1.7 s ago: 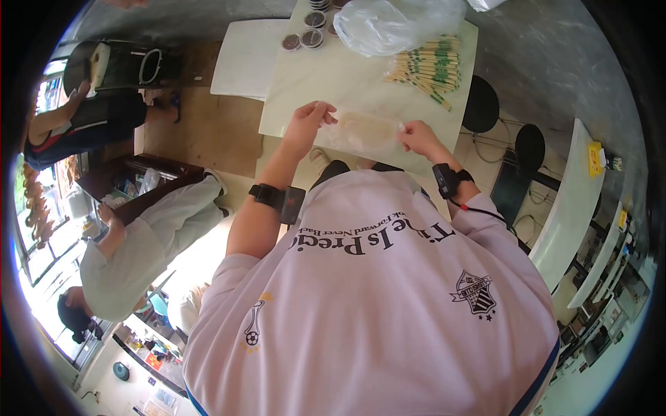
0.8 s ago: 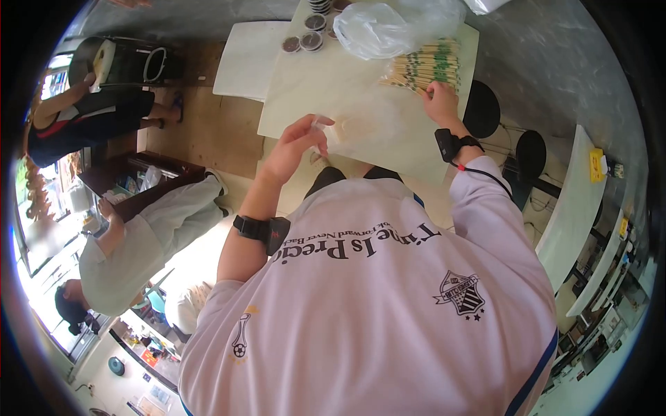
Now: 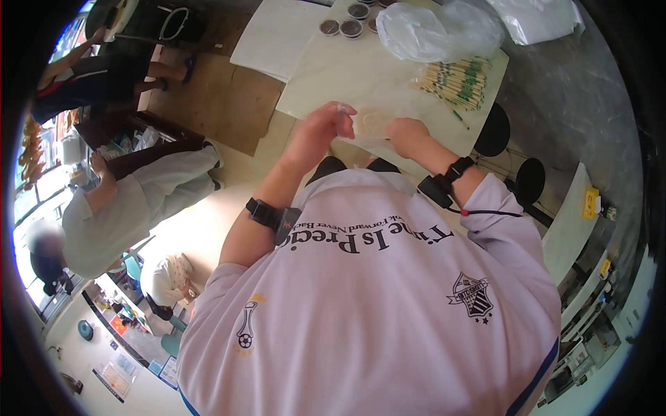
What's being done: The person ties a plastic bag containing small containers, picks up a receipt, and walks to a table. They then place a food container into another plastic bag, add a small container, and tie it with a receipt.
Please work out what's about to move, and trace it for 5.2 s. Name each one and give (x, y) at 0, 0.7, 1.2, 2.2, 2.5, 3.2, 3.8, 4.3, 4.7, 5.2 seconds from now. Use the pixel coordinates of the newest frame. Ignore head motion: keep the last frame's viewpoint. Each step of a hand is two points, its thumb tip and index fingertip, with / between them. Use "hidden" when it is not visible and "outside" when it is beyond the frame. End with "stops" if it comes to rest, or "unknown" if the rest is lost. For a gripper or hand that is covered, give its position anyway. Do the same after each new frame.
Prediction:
clear plastic carrier bag: (369, 125) (388, 121) (391, 114) (387, 111) (388, 107) (389, 108) (381, 112) (370, 122) (373, 143) hidden
large translucent bag of lids: (435, 31) (435, 31) (435, 31) (438, 28) (439, 30) (441, 31) (440, 31) (436, 14) (418, 89) (418, 89)
clear plastic lid: hidden hidden hidden hidden hidden hidden hidden hidden outside (272, 224)
left hand: (335, 108)/(354, 114) (346, 105)/(364, 101) (353, 103)/(366, 94) (331, 132)/(336, 114) (329, 121)/(334, 106) (332, 122)/(335, 108) (332, 123)/(334, 111) (332, 130)/(327, 108) (314, 174)/(307, 160) (271, 234)/(275, 228)
right hand: (397, 141)/(394, 139) (409, 140)/(426, 136) (415, 139)/(427, 128) (404, 45)/(414, 25) (414, 39)/(419, 36) (416, 45)/(427, 32) (415, 53)/(432, 38) (462, 4)/(463, 3) outside (285, 191)/(287, 183)

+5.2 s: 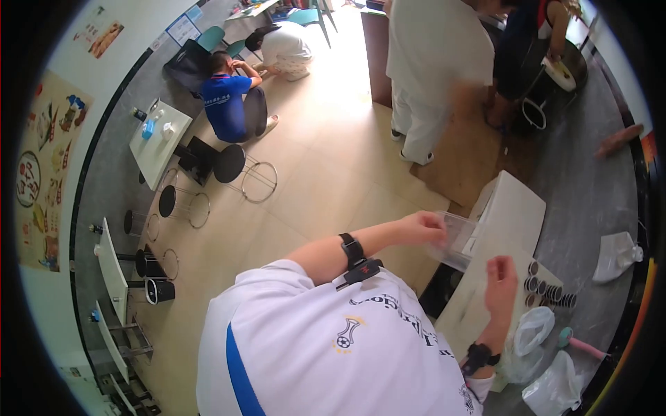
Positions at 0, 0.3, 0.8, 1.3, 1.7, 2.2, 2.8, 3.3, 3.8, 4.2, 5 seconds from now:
clear plastic lid: (454, 239) hidden hidden hidden hidden (395, 251) (434, 277) (431, 268) (422, 255) (418, 261) (409, 275)
left hand: (445, 237)/(445, 239) (328, 224)/(325, 225) (310, 223)/(309, 226) (330, 226)/(327, 228) (341, 228)/(342, 231) (391, 242)/(390, 236) (359, 249)/(357, 250) (339, 256)/(338, 256) (330, 258)/(330, 258) (324, 264)/(323, 263) (328, 253)/(328, 253)
right hand: (492, 263)/(493, 263) outside unknown

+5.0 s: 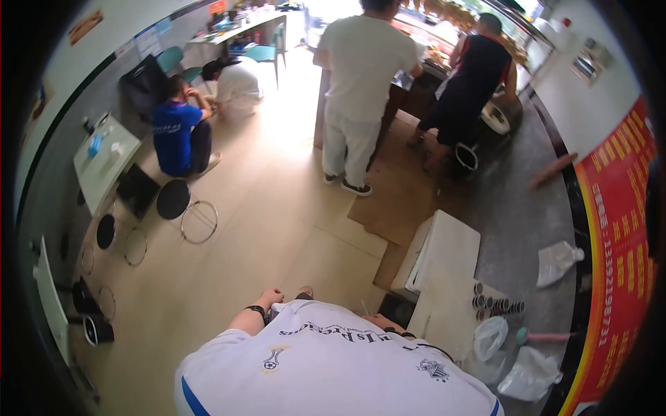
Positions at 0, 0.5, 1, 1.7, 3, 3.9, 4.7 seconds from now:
clear plastic lid: (366, 309) (362, 315) (368, 314) (394, 295) (423, 305) (448, 283) (452, 281)
left hand: (282, 296)/(282, 295) (292, 272)/(291, 272) (299, 269)/(298, 271) (321, 274)/(319, 274) (411, 278)/(410, 277) (452, 268)/(452, 264) (456, 274)/(463, 276)
right hand: (361, 317)/(366, 322) (360, 322)/(359, 326) (365, 318)/(372, 323) (386, 309)/(390, 301) (423, 305)/(435, 307) (446, 287)/(463, 307) (438, 277)/(459, 288)

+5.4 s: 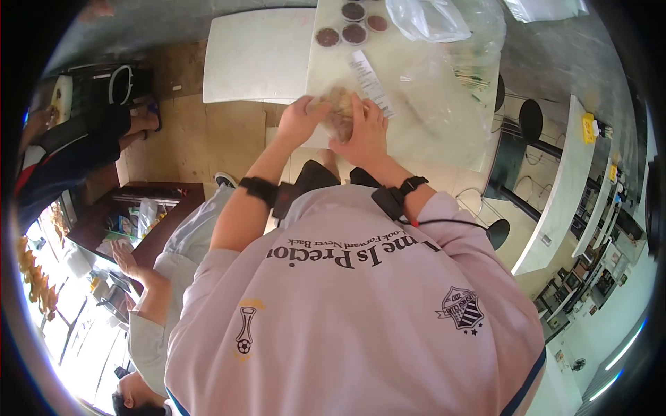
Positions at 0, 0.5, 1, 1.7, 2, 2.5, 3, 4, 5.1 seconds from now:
clear plastic carrier bag: (432, 106) (432, 106) (427, 103) (440, 105) (440, 105) (465, 124) (456, 120) (446, 127) (438, 126)
clear plastic lid: (339, 110) (479, 100) hidden hidden hidden hidden hidden hidden hidden
clear food container with meat: (339, 113) (504, 114) (451, 109) (530, 165) stops
small sauce cup: (354, 33) (354, 33) (354, 33) (364, 34) (373, 37) (476, 118) (518, 151) stops
left hand: (328, 109)/(314, 100) (445, 47)/(435, 58) (449, 85)/(446, 94) (366, 41)/(343, 22) (365, 50)/(347, 30) (451, 127)/(454, 100) (429, 101)/(419, 108) (450, 132)/(459, 113) (425, 129)/(419, 136)
right hand: (334, 141)/(355, 96) (481, 119)/(469, 95) (439, 124)/(442, 113) (490, 109)/(499, 106) (476, 117)/(480, 125) (484, 121)/(479, 119) (492, 140)/(491, 143) (450, 111)/(453, 121) (465, 118)/(466, 121)

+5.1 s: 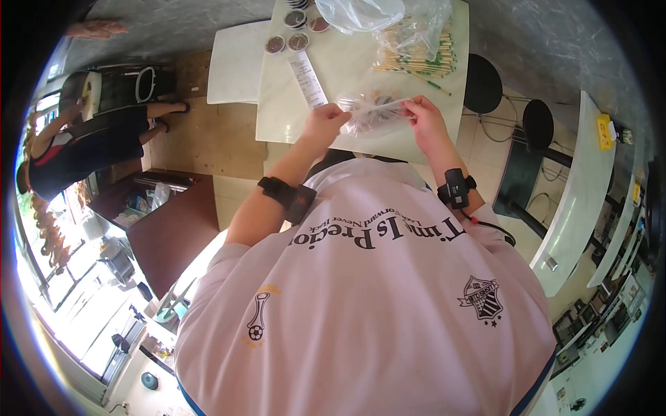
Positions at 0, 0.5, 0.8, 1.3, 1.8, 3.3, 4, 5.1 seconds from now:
clear plastic carrier bag: (371, 112) (374, 115) (375, 118) (388, 126) (385, 110) (264, 264) (265, 324) (211, 333)
clear food container with meat: (369, 114) (369, 114) (369, 114) (369, 114) (375, 115) (234, 355) (247, 375) (199, 365)
paper receipt: (307, 80) (307, 80) (307, 80) (307, 80) (307, 80) (299, 99) (254, 319) (198, 325)
left hand: (352, 115)/(348, 123) (355, 109)/(356, 111) (356, 102)/(357, 105) (369, 123)/(376, 108) (389, 123)/(367, 78) (268, 269)/(272, 259) (247, 326)/(249, 318) (199, 333)/(199, 330)
right hand: (406, 102)/(407, 105) (392, 108)/(394, 114) (410, 102)/(414, 111) (418, 107)/(421, 93) (387, 115)/(394, 91) (305, 114)/(306, 103) (251, 325)/(249, 327) (198, 329)/(199, 328)

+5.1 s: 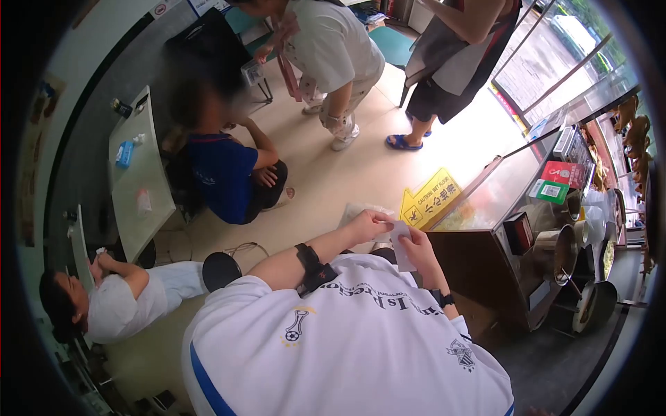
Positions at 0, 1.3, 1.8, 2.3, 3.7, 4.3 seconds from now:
clear plastic carrier bag: (364, 220) (445, 133) (491, 105) (485, 58) outside outside
clear food container with meat: (362, 222) (447, 131) (494, 104) (487, 55) outside outside
paper receipt: (402, 245) (493, 128) (518, 115) (524, 83) outside outside
left hand: (392, 227)/(394, 223) (447, 125)/(445, 129) (490, 97)/(487, 99) (493, 58)/(487, 53) outside outside
right hand: (400, 238)/(395, 230) (492, 128)/(486, 128) (516, 116)/(512, 117) (524, 87)/(521, 88) outside outside

